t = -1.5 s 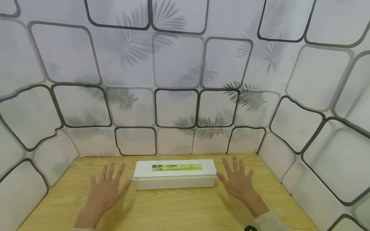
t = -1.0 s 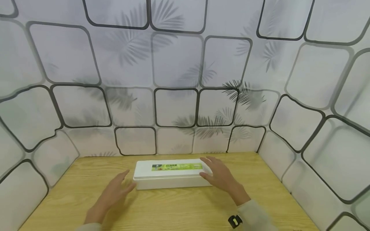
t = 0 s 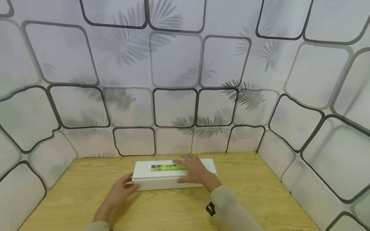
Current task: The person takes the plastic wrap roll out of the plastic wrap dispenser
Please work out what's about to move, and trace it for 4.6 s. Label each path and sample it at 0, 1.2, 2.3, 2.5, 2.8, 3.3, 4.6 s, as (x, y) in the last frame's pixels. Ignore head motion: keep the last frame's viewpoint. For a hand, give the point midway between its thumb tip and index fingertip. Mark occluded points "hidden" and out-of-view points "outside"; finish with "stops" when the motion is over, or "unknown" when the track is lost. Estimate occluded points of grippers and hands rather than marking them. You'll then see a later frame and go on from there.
white dispenser lid with green label: (174, 169) (174, 166) (192, 164) (196, 161) (203, 160) (215, 159) (247, 165)
right hand: (175, 171) (173, 169) (190, 168) (193, 166) (200, 164) (211, 162) (241, 164)

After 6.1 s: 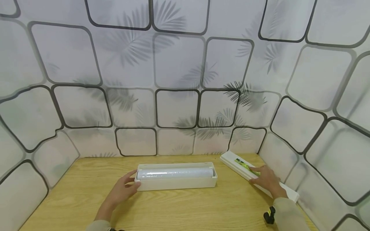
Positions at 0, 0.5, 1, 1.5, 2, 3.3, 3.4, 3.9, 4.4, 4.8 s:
right hand: (249, 174) (248, 175) (248, 175) (242, 171) (225, 167) (190, 170) stops

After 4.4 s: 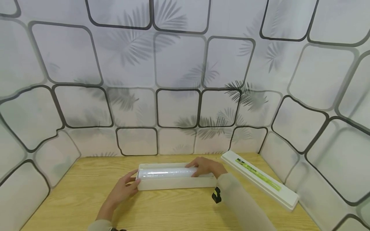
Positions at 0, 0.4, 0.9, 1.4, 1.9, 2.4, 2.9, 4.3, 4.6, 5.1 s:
plastic wrap roll: (176, 173) (177, 172) (177, 168) (181, 167) (187, 166) (195, 169) (201, 176) (209, 189) stops
right hand: (189, 172) (189, 170) (190, 166) (195, 166) (202, 164) (213, 168) (220, 175) (227, 187) stops

